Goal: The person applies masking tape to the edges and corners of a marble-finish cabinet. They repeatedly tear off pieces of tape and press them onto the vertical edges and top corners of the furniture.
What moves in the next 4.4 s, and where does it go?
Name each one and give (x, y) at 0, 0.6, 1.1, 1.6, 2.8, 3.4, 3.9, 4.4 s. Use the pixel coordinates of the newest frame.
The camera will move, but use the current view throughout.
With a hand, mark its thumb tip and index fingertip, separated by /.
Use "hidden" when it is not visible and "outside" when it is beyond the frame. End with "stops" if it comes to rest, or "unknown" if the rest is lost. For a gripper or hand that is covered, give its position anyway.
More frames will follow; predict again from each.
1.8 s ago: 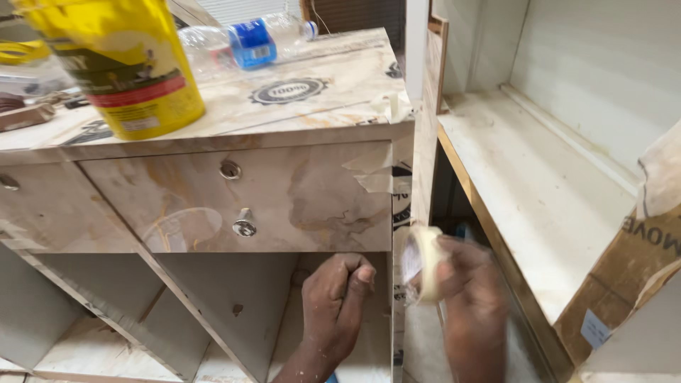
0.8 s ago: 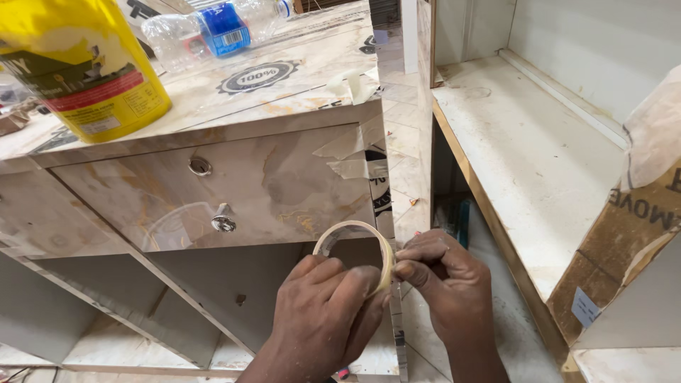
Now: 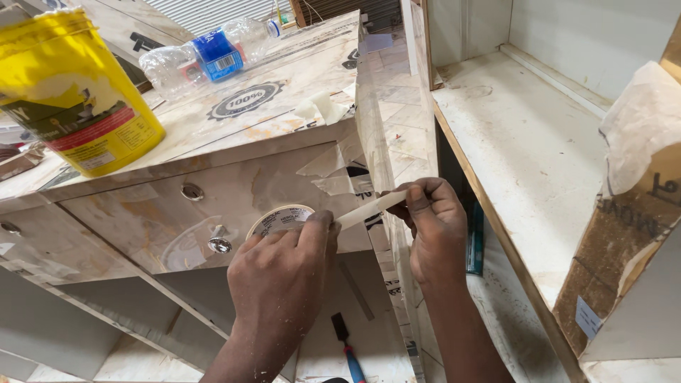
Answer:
roll of masking tape: (285, 229) (294, 230) (276, 237) (257, 244) (269, 250) hidden hidden (266, 278)
strip of masking tape: (370, 209) (379, 215) (378, 210) (374, 201) (373, 210) (354, 220) stops
left hand: (333, 231)/(323, 230) (334, 227)/(325, 235) (345, 219)/(332, 228) (332, 213)/(338, 221) (346, 233)/(335, 231) (323, 237)/(307, 229) (289, 249)/(289, 246) (316, 271)/(315, 264)
right hand: (415, 186)/(411, 189) (394, 212)/(423, 204) (395, 210)/(425, 203) (385, 193)/(411, 185) (357, 226)/(382, 204) (343, 216)/(382, 202) (328, 218)/(384, 199) (322, 217)/(383, 199)

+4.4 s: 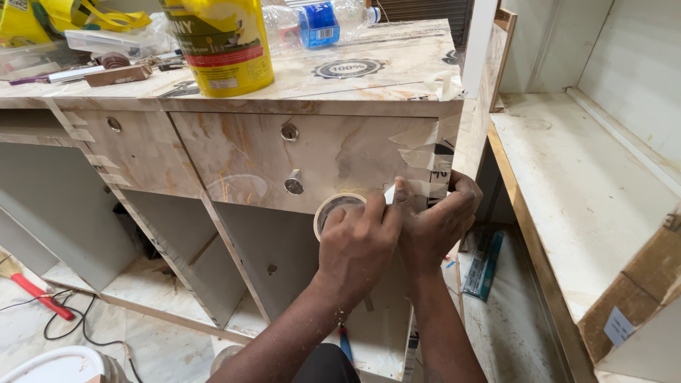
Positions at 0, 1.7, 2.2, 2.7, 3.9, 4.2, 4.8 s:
roll of masking tape: (340, 215) hidden hidden hidden (373, 259) (361, 237) (362, 213)
strip of masking tape: hidden hidden hidden hidden (413, 278) (404, 256) (424, 229)
left hand: (385, 221)/(386, 214) (367, 301)/(369, 294) unknown
right hand: (394, 181)/(451, 178) (432, 163)/(441, 166) (444, 144)/(448, 147) (431, 118)/(443, 120) (421, 283)/(425, 275) (428, 256)/(433, 254) (453, 223)/(452, 219)

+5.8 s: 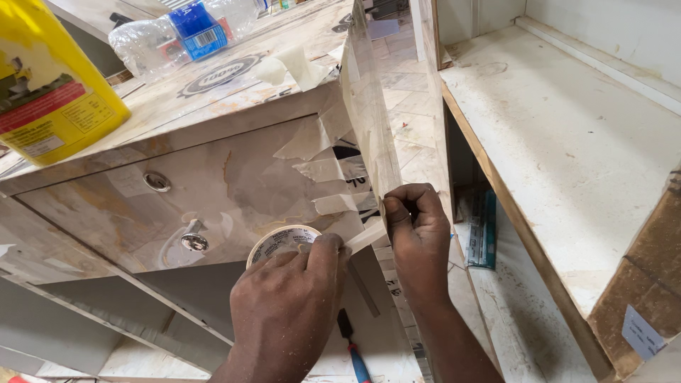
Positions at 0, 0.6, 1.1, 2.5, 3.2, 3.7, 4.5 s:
roll of masking tape: (285, 250) (277, 255) (260, 248) (252, 247) (260, 255) (283, 275) (335, 288)
strip of masking tape: (366, 236) (359, 237) (348, 239) (343, 234) (351, 232) (363, 232) (355, 230)
left hand: (341, 255)/(328, 258) (332, 260)/(320, 254) (309, 257)/(299, 256) (299, 253)/(290, 254) (300, 272)/(297, 261) (323, 288)/(320, 264) (367, 314)/(366, 293)
right hand: (387, 200)/(386, 203) (381, 207)/(390, 168) (365, 234)/(388, 216) (351, 229)/(385, 225) (327, 234)/(389, 209) (326, 230)/(388, 211) (398, 246)/(387, 215)

